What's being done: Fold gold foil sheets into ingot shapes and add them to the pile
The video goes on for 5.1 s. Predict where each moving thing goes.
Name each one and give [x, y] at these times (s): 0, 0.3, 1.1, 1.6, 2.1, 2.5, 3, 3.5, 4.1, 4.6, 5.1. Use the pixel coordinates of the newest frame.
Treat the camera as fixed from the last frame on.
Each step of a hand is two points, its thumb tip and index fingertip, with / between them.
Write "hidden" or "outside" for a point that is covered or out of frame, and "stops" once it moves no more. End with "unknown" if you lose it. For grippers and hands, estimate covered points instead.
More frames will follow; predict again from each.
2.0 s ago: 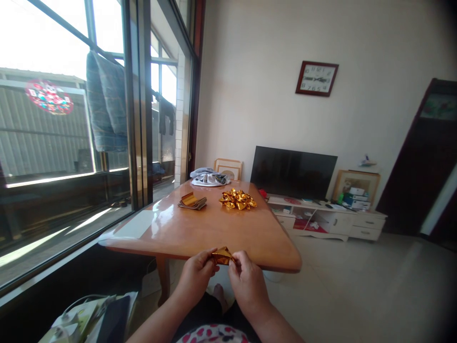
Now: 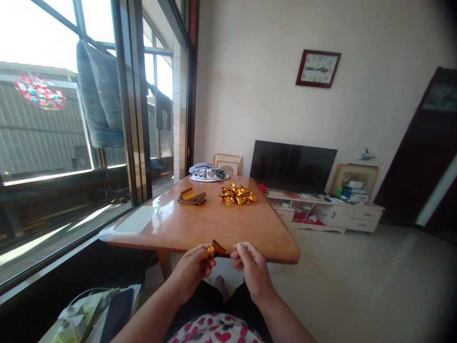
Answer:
folded gold foil ingot: [217, 249] [219, 250] [219, 250] [220, 249] [224, 238] [231, 216] [231, 206] [228, 204] [229, 207] stops
left hand: [212, 251]/[217, 251] [215, 251]/[218, 254] [219, 254]/[221, 256] [215, 252]/[219, 252] [219, 239]/[222, 242] [224, 208]/[227, 219] [225, 196]/[229, 204] stops
right hand: [240, 244]/[235, 252] [235, 245]/[228, 253] [232, 246]/[226, 254] [234, 247]/[231, 251] [234, 236]/[230, 231] [237, 210]/[232, 216] [235, 200]/[232, 203] [233, 198]/[231, 201] [234, 200]/[232, 203] [235, 200]/[234, 202] [236, 200]/[236, 205]

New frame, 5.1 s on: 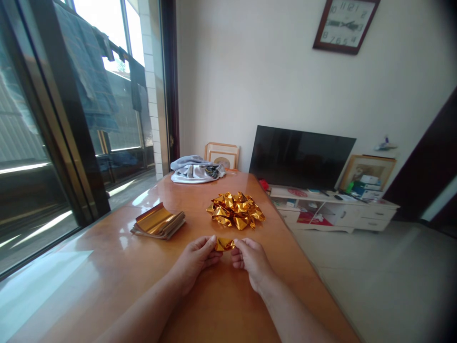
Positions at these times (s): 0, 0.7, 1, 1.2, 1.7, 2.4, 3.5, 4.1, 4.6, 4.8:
folded gold foil ingot: [225, 245] [224, 245] [224, 243] [223, 245] [222, 246] [222, 245] [252, 220] hidden hidden hidden
left hand: [217, 238]/[222, 245] [220, 242]/[223, 245] [226, 256]/[228, 245] [226, 257]/[228, 247] [226, 258]/[227, 249] [222, 256]/[225, 247] [166, 217]/[167, 219] [158, 218]/[157, 218] [159, 223]/[158, 222] [160, 228]/[162, 227]
right hand: [235, 240]/[234, 248] [232, 242]/[231, 251] [234, 242]/[232, 250] [234, 243]/[231, 252] [234, 243]/[232, 252] [235, 247]/[235, 253] [259, 224]/[262, 229] [258, 227]/[258, 228] [250, 242]/[249, 245] [251, 244]/[248, 248]

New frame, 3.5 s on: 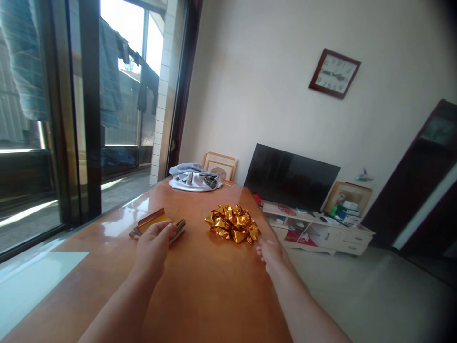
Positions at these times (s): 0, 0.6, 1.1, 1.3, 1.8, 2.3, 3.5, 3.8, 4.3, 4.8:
gold foil sheet: [154, 220] [154, 220] [154, 220] [154, 220] [157, 223] [157, 223] [237, 285] [238, 278] [223, 266] [237, 263]
left hand: [176, 223]/[174, 225] [167, 223]/[164, 223] [166, 229]/[164, 227] [166, 234]/[166, 232] [162, 236]/[164, 237] [161, 233]/[161, 233] [231, 267]/[217, 280] [229, 261]/[222, 253] [214, 251]/[209, 255] [223, 271]/[231, 270]
right hand: [259, 239]/[261, 244] [258, 241]/[256, 242] [251, 255]/[249, 258] [252, 257]/[248, 261] [251, 258]/[248, 263] [250, 259]/[245, 264] [245, 261]/[240, 252] [248, 261]/[244, 261] [252, 253]/[253, 263] [253, 248]/[234, 258]

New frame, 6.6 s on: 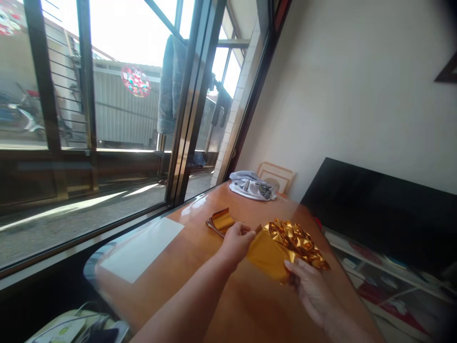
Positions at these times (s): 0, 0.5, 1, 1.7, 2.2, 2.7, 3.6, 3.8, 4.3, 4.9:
gold foil sheet: [270, 254] [237, 218] [226, 219] stops
right hand: [284, 263]/[286, 263] [254, 224]/[256, 225] [248, 222]/[248, 225] [235, 233]/[236, 236] [236, 232]/[236, 238] [245, 231]/[246, 227] [220, 227]/[229, 226] [221, 227]/[228, 228] [221, 229]/[230, 230] [218, 222]/[229, 226]

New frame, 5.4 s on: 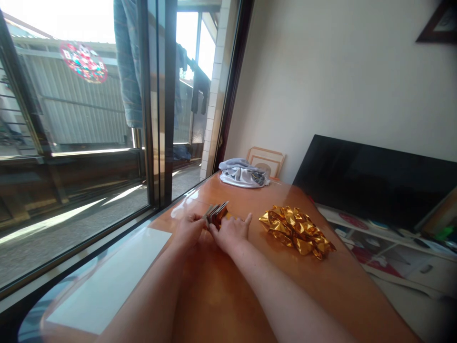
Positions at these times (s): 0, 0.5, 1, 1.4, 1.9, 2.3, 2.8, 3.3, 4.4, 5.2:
gold foil sheet with white back: hidden [197, 218] [222, 231] [274, 283] [293, 279] [283, 293] [289, 272] hidden [289, 294] [283, 281]
left hand: [205, 225]/[206, 224] [185, 208]/[185, 208] [206, 211]/[207, 212] [256, 248]/[257, 245] [286, 281]/[281, 271] [274, 270]/[272, 260] [271, 283]/[277, 285] unknown
right hand: [211, 224]/[225, 224] [212, 227]/[226, 225] [246, 229]/[237, 234] [285, 265]/[283, 272] [306, 267]/[300, 271] [299, 273]/[300, 275] [292, 278]/[284, 271] [313, 277]/[314, 282] [305, 319]/[302, 313] [297, 296]/[301, 294]

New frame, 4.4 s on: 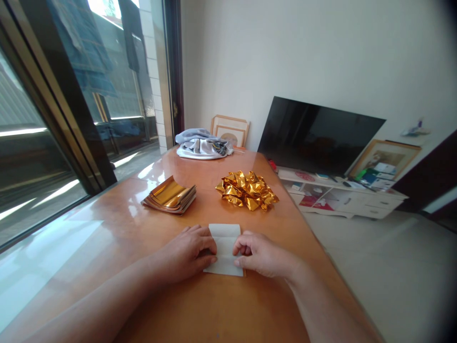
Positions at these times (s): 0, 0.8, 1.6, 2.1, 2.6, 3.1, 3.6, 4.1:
gold foil sheet with white back: [225, 249] [224, 239] [224, 238] [224, 238] [225, 238] [227, 237] stops
left hand: [216, 259]/[214, 261] [207, 246]/[211, 246] [212, 244]/[216, 247] [207, 247]/[214, 251] [209, 249]/[214, 256] [223, 261]/[223, 262] [237, 269]/[228, 267] [228, 271]/[229, 268]
right hand: [237, 264]/[236, 260] [236, 248]/[240, 245] [237, 243]/[242, 250] [237, 246]/[240, 248] [239, 247]/[243, 245] [242, 245]/[247, 242] [242, 245]/[246, 241] [236, 256]/[232, 254]

